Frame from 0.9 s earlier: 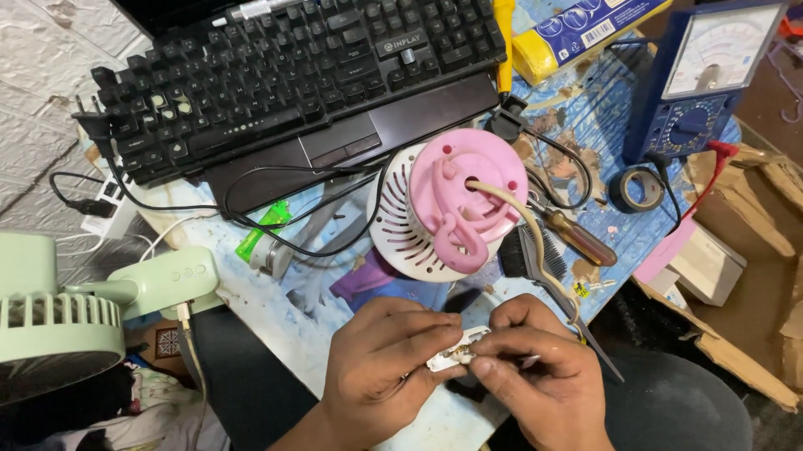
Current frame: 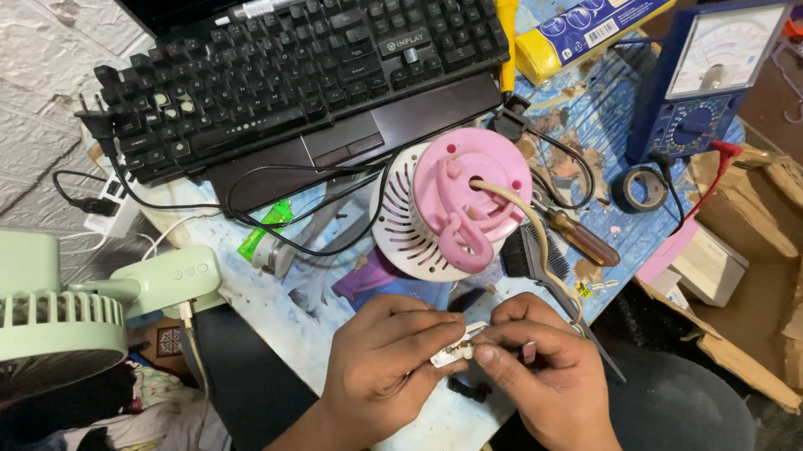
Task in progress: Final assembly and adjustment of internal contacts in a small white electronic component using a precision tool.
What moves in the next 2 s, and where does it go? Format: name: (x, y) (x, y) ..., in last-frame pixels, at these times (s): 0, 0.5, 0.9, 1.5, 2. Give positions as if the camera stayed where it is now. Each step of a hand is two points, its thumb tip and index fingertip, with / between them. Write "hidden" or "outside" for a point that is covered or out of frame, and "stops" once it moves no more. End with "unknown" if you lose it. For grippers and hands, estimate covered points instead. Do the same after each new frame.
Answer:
left hand: (462, 350)/(459, 328) (467, 359)/(461, 329) (471, 361)/(461, 330) (473, 370)/(462, 336) (476, 380)/(467, 340)
right hand: (478, 348)/(475, 342) (483, 340)/(484, 344) (487, 338)/(488, 328) (483, 346)/(467, 338) (483, 350)/(475, 342)

